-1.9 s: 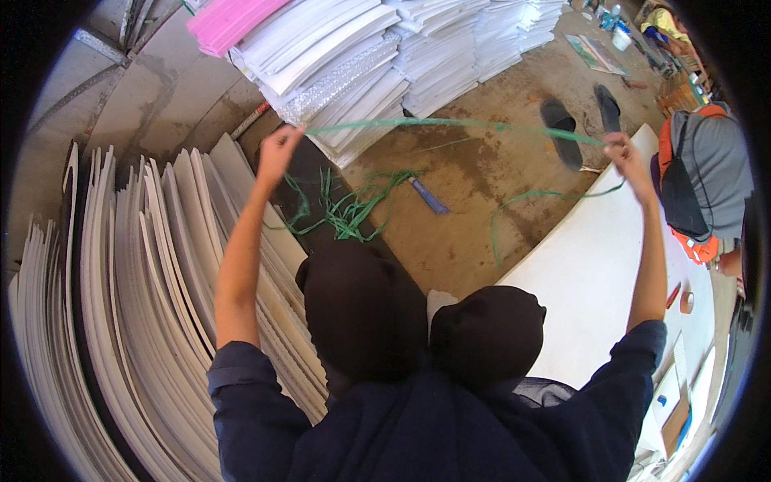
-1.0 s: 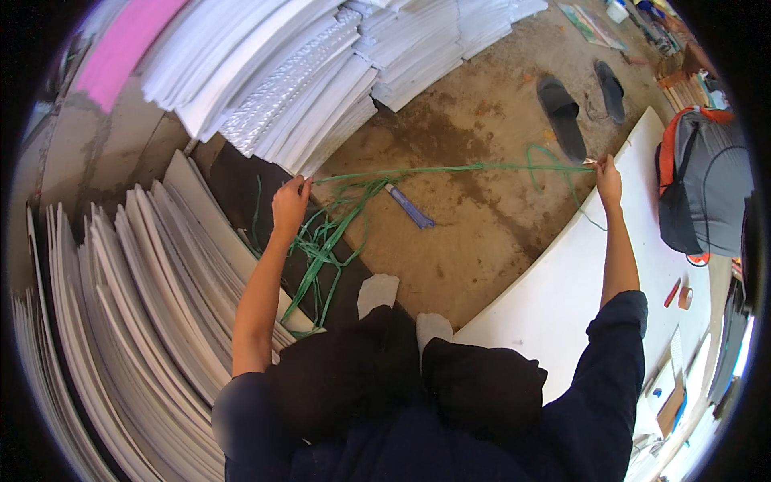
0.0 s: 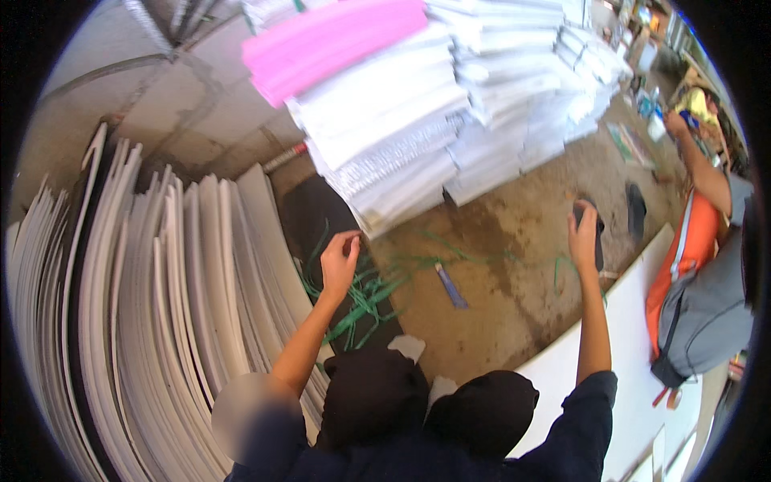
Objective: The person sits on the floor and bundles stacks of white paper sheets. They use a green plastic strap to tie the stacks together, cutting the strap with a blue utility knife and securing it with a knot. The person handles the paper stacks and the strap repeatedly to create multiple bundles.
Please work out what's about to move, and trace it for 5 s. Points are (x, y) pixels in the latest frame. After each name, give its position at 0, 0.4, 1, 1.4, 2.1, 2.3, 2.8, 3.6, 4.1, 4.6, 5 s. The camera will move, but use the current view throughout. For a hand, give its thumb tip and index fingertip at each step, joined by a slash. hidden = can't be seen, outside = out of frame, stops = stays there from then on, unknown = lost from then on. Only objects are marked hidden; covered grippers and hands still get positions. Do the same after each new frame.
stack of pink sheets: (335, 43) (335, 43) (334, 47) (349, 50) (328, 260) (324, 254) (341, 255) stops
narrow stack of white sheets: hidden hidden hidden hidden hidden hidden (334, 78) (373, 46) (365, 38) (407, 119) (506, 267)
left hand: (356, 239)/(356, 233) (260, 130)/(255, 124) (273, 63)/(280, 82) (261, 89)/(277, 93) (301, 270)/(288, 277) (312, 260)/(289, 270) (277, 192)/(265, 184) (304, 67)/(319, 79) (307, 46)/(307, 57) (339, 162)/(346, 137) (491, 272)/(481, 252)
right hand: (572, 214)/(580, 201) (466, 85)/(473, 70) (431, 42)/(455, 33) outside/(454, 17) (365, 280)/(399, 237) (352, 267)/(386, 247) (424, 197)/(424, 190) (379, 47)/(431, 63) (369, 26)/(414, 45) (430, 121)/(483, 101) (518, 273)/(544, 261)

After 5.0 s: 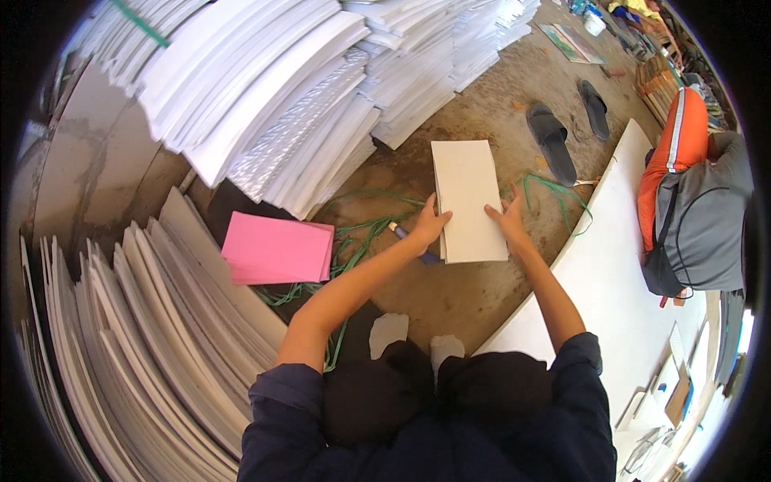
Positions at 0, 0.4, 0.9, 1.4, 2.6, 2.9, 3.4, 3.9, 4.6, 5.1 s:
stack of white sheets: hidden hidden (194, 36) (181, 15) (473, 205) (475, 201) (460, 220) stops
stack of white sheets: hidden hidden hidden hidden (242, 51) (242, 51) (242, 51) (238, 35) (225, 25) (221, 83)
left hand: (453, 213)/(434, 193) (416, 197)/(405, 177) (156, 119)/(154, 118) (157, 60)/(172, 67) (458, 219)/(437, 185) (463, 218)/(445, 196) (184, 163)/(170, 140) (160, 108)/(178, 102) (159, 109)/(159, 103) (124, 141)/(166, 120)
right hand: (484, 206)/(510, 184) (486, 170)/(498, 149) (234, 47)/(263, 32) (246, 25)/(268, 25) (503, 211)/(504, 197) (493, 211)/(509, 199) (353, 49)/(349, 30) (251, 55)/(286, 41) (234, 35)/(307, 13) (305, 83)/(358, 39)

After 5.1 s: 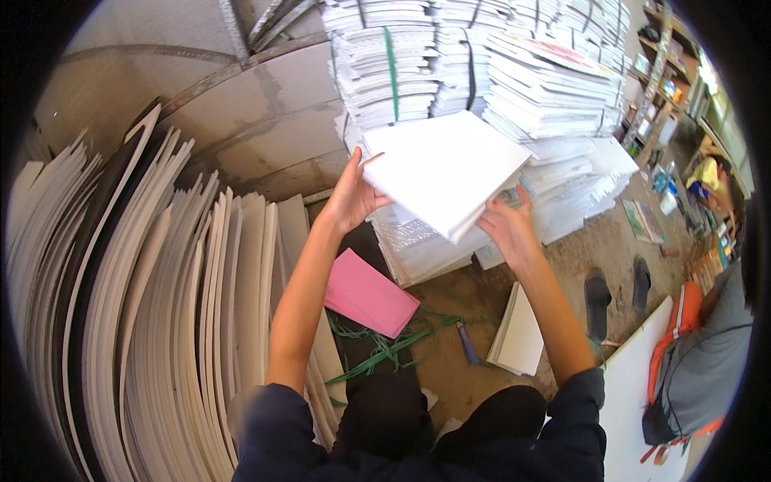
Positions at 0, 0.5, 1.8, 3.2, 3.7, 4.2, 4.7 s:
stack of white sheets: (446, 171) (545, 305) (522, 337) hidden hidden hidden hidden
stack of white sheets: hidden (439, 151) (439, 151) (531, 279) (525, 326) (540, 321) (540, 321)
left hand: (367, 150)/(382, 157) (519, 326)/(507, 294) (380, 177)/(368, 167) (491, 279)/(494, 282) (509, 334)/(494, 309) (505, 314)/(503, 286) (392, 189)/(385, 186)
right hand: (491, 205)/(518, 190) (563, 321)/(567, 312) (468, 173)/(471, 163) (551, 312)/(560, 292) (529, 347)/(548, 339) (543, 321)/(565, 311) (471, 199)/(481, 186)

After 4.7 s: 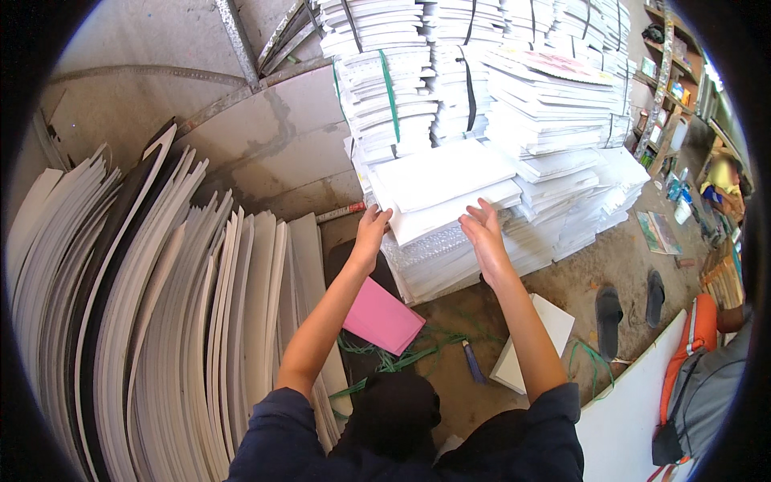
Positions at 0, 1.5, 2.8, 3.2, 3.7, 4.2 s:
white sheets with rounded corners: (440, 176) (551, 344) (533, 352) stops
large white sheet: (455, 212) (577, 377) (572, 344) (525, 248) (438, 187) (446, 165)
left hand: (389, 208)/(384, 205) (517, 346)/(512, 332) (534, 334)/(534, 316) (455, 295)/(459, 254) (401, 210)/(378, 190) (403, 196)/(409, 171)
right hand: (465, 217)/(478, 203) (573, 376)/(597, 359) (600, 367)/(618, 353) (560, 281)/(561, 265) (477, 208)/(481, 212) (482, 200)/(486, 198)

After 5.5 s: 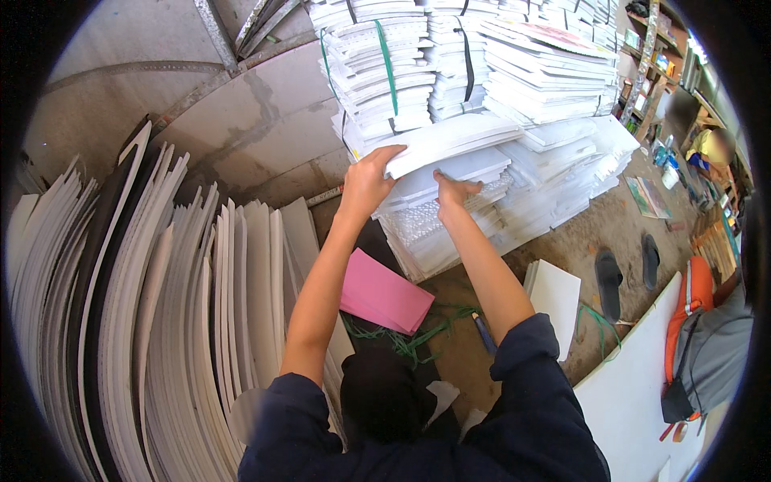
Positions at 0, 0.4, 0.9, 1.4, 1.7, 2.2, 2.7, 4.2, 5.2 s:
large white sheet: (446, 141) (435, 158) (426, 172) stops
uneven stack of white sheets: (446, 178) (467, 227) (561, 260) (567, 327) (569, 320) (588, 328) (571, 310) (550, 309) (554, 300)
left hand: (392, 175)/(401, 149) (386, 196)/(402, 171) (496, 244)/(498, 226) (551, 309)/(559, 326) (543, 309)/(546, 317) (543, 287)/(536, 278) (545, 285)/(547, 294) (527, 309)/(519, 287) (542, 285)/(524, 269)
right hand: (433, 174)/(476, 186) (501, 223)/(523, 222) (582, 286)/(570, 275) (570, 351)/(558, 345) (577, 347)/(570, 343) (592, 352)/(587, 348) (580, 341)/(580, 332) (560, 333)/(568, 322) (575, 302)/(592, 292)

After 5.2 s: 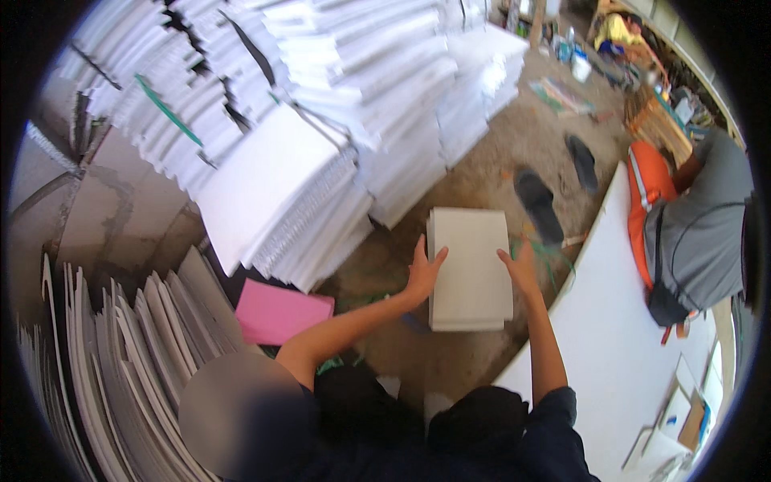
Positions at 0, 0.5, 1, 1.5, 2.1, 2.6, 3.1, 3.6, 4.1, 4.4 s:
Ultra Milk printed sheet: hidden outside outside (228, 198) (232, 223) stops
thin stack of white sheets: hidden hidden hidden (343, 0) (343, 0) outside (460, 54) (477, 277) (474, 212) (474, 212)
left hand: (445, 249)/(421, 234) (319, 15)/(310, 15) outside/(284, 11) (154, 276)/(174, 278) (217, 145)/(216, 148) (288, 10)/(281, 38) (335, 37)/(353, 70) (454, 304)/(426, 266) (342, 100)/(338, 95) (311, 30)/(289, 49)
right hand: (498, 248)/(517, 228) outside outside (335, 99)/(355, 104) (384, 23)/(388, 26) outside/(399, 9) (527, 56)/(543, 66) (510, 301)/(528, 280) (496, 116)/(494, 114) outside/(404, 15)

